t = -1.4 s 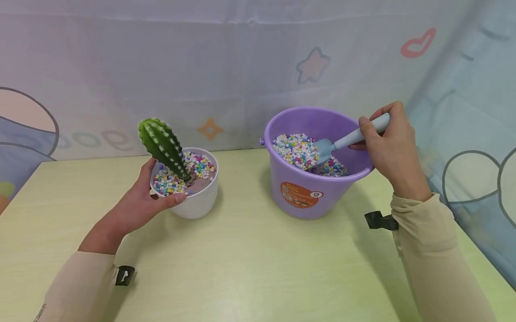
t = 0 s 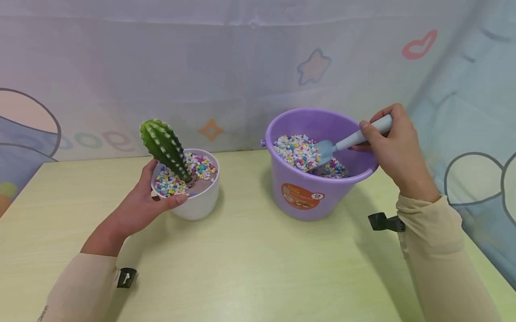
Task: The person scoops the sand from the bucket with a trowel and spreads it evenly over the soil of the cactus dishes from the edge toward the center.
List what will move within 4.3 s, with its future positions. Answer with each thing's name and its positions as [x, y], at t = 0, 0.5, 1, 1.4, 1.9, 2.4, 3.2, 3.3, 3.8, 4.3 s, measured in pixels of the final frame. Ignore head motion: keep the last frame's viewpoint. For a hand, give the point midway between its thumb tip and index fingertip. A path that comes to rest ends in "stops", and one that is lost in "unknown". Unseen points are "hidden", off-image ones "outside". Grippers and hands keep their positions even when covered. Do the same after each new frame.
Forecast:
light blue plastic trowel: [344, 143] [345, 144] [343, 144] [343, 144] [359, 137] [358, 145] [350, 144] [350, 144] [343, 143] [340, 145]
right hand: [358, 125] [359, 125] [356, 131] [354, 128] [360, 130] [363, 122] [365, 117] [367, 119] [356, 129] [353, 127]

